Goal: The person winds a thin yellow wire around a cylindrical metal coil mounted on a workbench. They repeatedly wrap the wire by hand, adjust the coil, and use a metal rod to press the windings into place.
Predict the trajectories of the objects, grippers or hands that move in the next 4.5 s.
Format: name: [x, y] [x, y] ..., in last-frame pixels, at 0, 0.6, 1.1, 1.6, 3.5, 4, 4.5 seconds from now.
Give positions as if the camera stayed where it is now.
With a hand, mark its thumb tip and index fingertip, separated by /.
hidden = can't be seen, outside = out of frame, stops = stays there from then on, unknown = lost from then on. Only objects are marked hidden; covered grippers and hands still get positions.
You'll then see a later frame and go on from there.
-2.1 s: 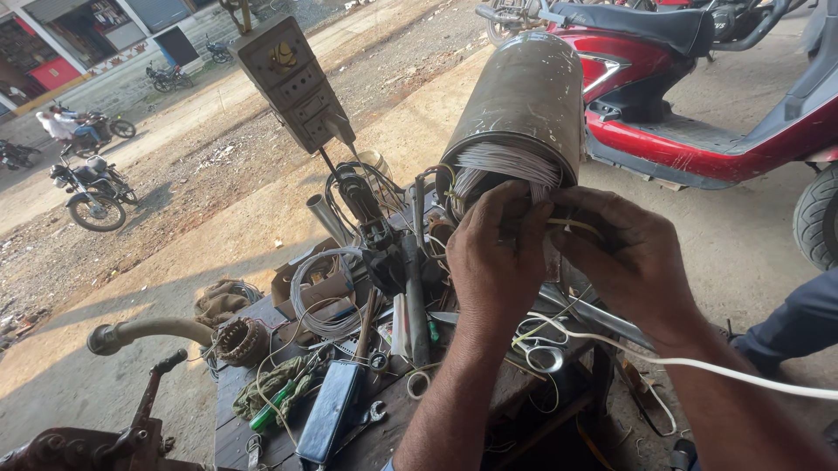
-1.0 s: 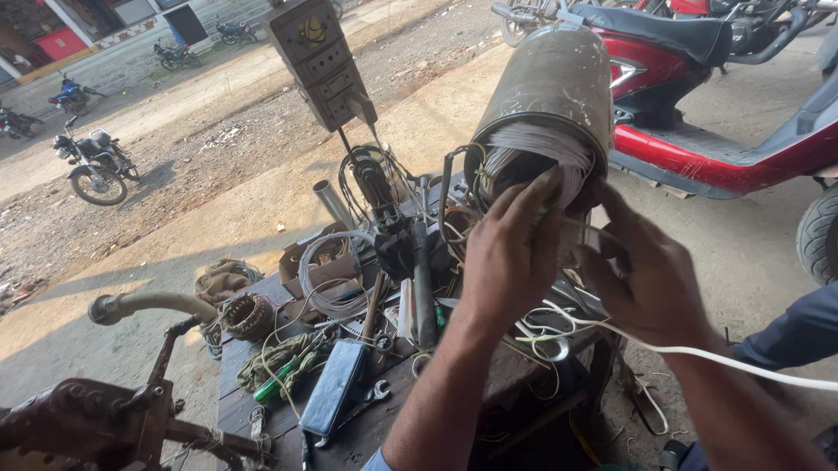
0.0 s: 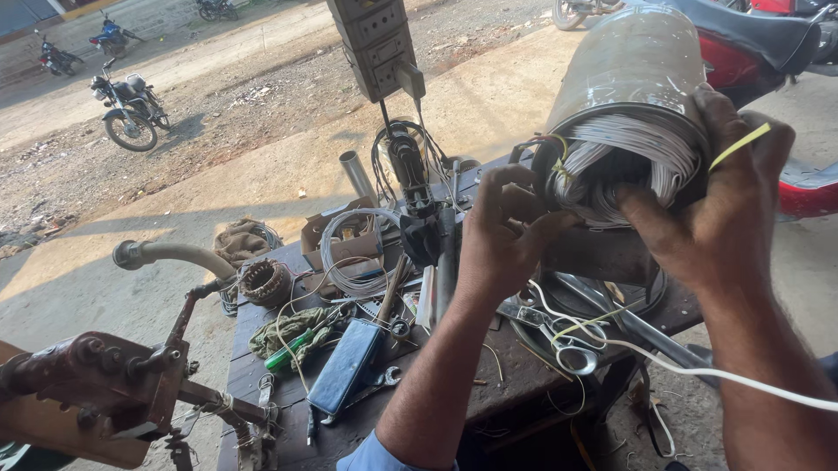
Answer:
cylindrical metal motor stator with white windings: [625, 115] [655, 121] [673, 120] [668, 122] [673, 132] stops
thin yellow binding wire: [738, 144] [789, 153] outside [779, 215] [721, 186] [725, 354] [780, 363]
left hand: [565, 218]/[533, 179] [620, 224]/[595, 203] [658, 240]/[601, 220] [584, 296]/[569, 269] [529, 336]/[515, 309] [614, 397]/[634, 383] outside
right hand: [624, 191]/[707, 108] [674, 200]/[740, 98] [710, 188]/[774, 83] [690, 180]/[765, 87] [762, 187]/[748, 163] unknown

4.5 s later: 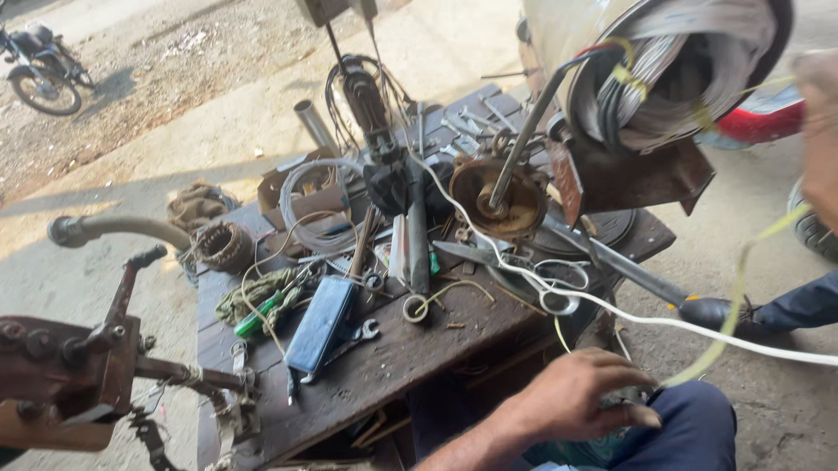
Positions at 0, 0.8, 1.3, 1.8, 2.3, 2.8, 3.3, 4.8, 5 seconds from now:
thin yellow binding wire: [742, 275] [699, 243] [680, 244] [710, 244] [710, 237] [694, 241] [712, 261] [677, 274] [675, 276]
left hand: [652, 429]/[646, 388] [630, 436]/[628, 407] [609, 435]/[615, 405] [603, 424]/[602, 403] [607, 421]/[605, 406] [605, 420]/[603, 407] [510, 337]/[509, 332] [594, 152]/[581, 87] [615, 143]/[574, 74]
right hand: [748, 91]/[740, 74] [708, 110]/[702, 92] [709, 95]/[707, 92] [717, 92]/[712, 90] [715, 68]/[707, 67] [709, 84]/[696, 87] [766, 126]/[763, 120] [635, 135]/[628, 138] [634, 127]/[626, 124]

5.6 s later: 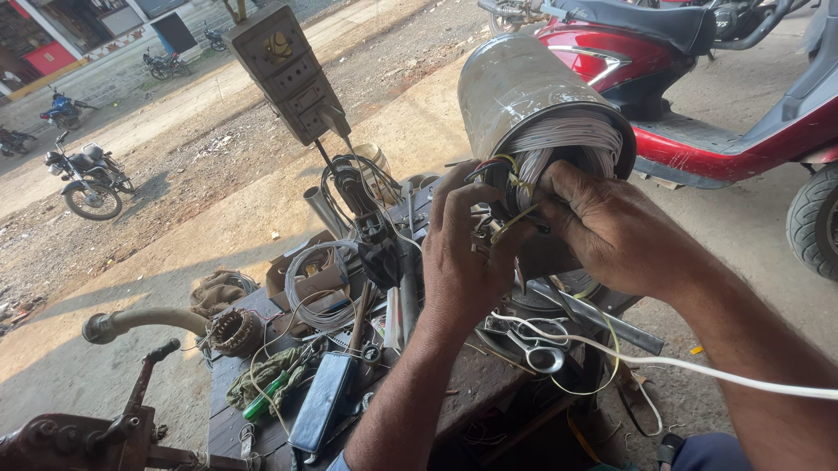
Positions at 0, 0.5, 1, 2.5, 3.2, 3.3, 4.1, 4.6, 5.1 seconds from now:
thin yellow binding wire: [611, 330] [627, 340] [628, 335] [606, 324] [600, 309] [599, 308] [618, 323] [653, 323] [633, 318]
left hand: [531, 224]/[491, 188] [515, 226]/[491, 176] [511, 234]/[500, 157] [519, 243]/[498, 157] [524, 253]/[510, 157] [524, 253]/[511, 158] [529, 241]/[531, 197] [512, 248]/[522, 219] [518, 261]/[511, 209]
right hand: [544, 213]/[534, 194] [538, 208]/[528, 193] [570, 223]/[573, 205] [561, 224]/[561, 223] [561, 234]/[560, 230] [564, 238]/[560, 234] [591, 221]/[593, 208] [606, 194]/[598, 176] [595, 173]/[599, 171]

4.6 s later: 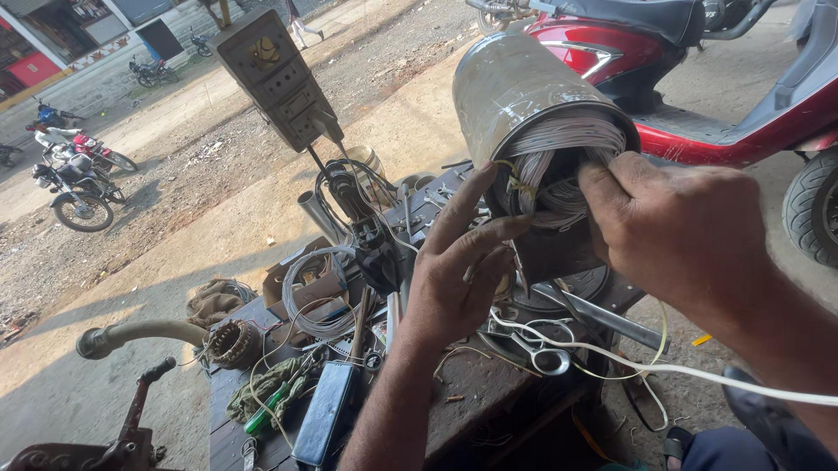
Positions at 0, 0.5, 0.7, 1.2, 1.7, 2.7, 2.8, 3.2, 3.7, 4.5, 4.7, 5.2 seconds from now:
thin yellow binding wire: [663, 324] [641, 319] [637, 314] [637, 321] [638, 310] [629, 303] [639, 305] hidden hidden [612, 373] [615, 357] [655, 312]
left hand: [514, 251]/[524, 222] [521, 265]/[512, 212] [508, 266]/[501, 221] [483, 281]/[477, 275] [491, 304]/[487, 298] [491, 317]/[487, 312] [493, 317]/[491, 313] [486, 319]/[485, 322] [496, 318]/[493, 318] [568, 306]/[559, 300] [553, 298]/[536, 326] [565, 299]/[549, 302]
right hand: [609, 193]/[600, 175] [596, 171]/[600, 169] [596, 181]/[598, 174] [603, 187]/[618, 193] [613, 185]/[620, 186] [632, 192]/[643, 183] [633, 194]/[644, 183] unknown

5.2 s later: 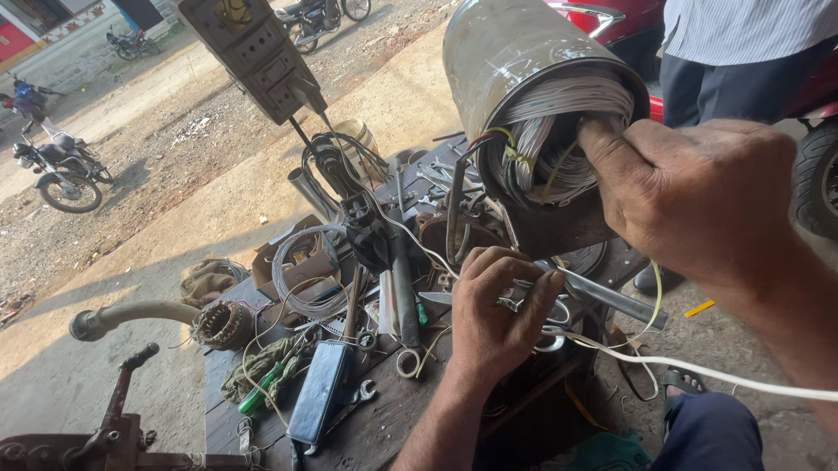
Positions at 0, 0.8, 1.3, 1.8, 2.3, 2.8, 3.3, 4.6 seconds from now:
thin yellow binding wire: [657, 290] [631, 286] [638, 256] [620, 272] [658, 289] [644, 333] [610, 352] [556, 283]
left hand: [561, 277]/[545, 280] [562, 299]/[548, 298] [558, 316]/[546, 312] [521, 307]/[511, 303] [478, 223]/[445, 179] [441, 234]/[415, 204] [416, 343]/[412, 343] [557, 371]/[551, 362]
right hand: [598, 145]/[593, 130] [650, 178]/[648, 172] [689, 132]/[681, 131] [666, 145]/[657, 141] [743, 169]/[739, 176] [723, 265]/[716, 251] [623, 345]/[624, 337] [551, 256]/[566, 264]

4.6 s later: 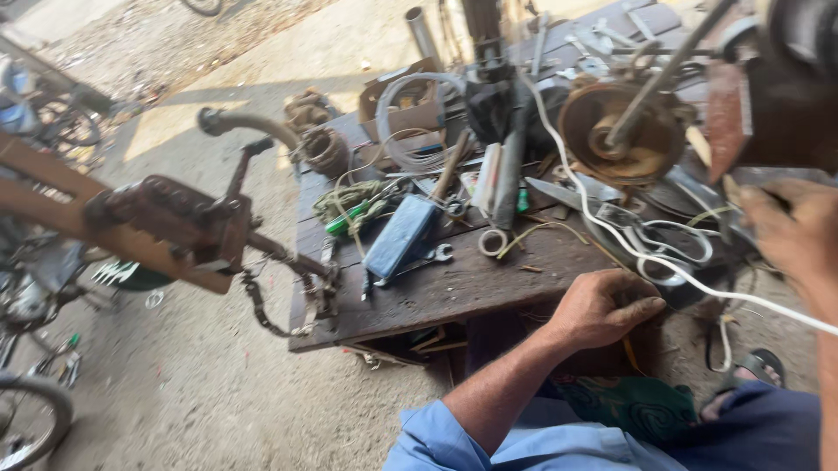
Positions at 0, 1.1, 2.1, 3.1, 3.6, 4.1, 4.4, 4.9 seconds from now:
cylindrical metal motor stator with white windings: [796, 29] [796, 29] [796, 29] outside outside outside outside outside
thin yellow binding wire: [707, 215] [749, 448] outside outside outside outside outside outside
flat wooden stick: [720, 177] [744, 310] outside outside outside outside outside hidden
left hand: [661, 307]/[655, 296] [710, 320]/[699, 306] outside outside outside outside outside outside
right hand: [723, 179]/[733, 197] [763, 413]/[779, 415] outside outside outside outside outside unknown

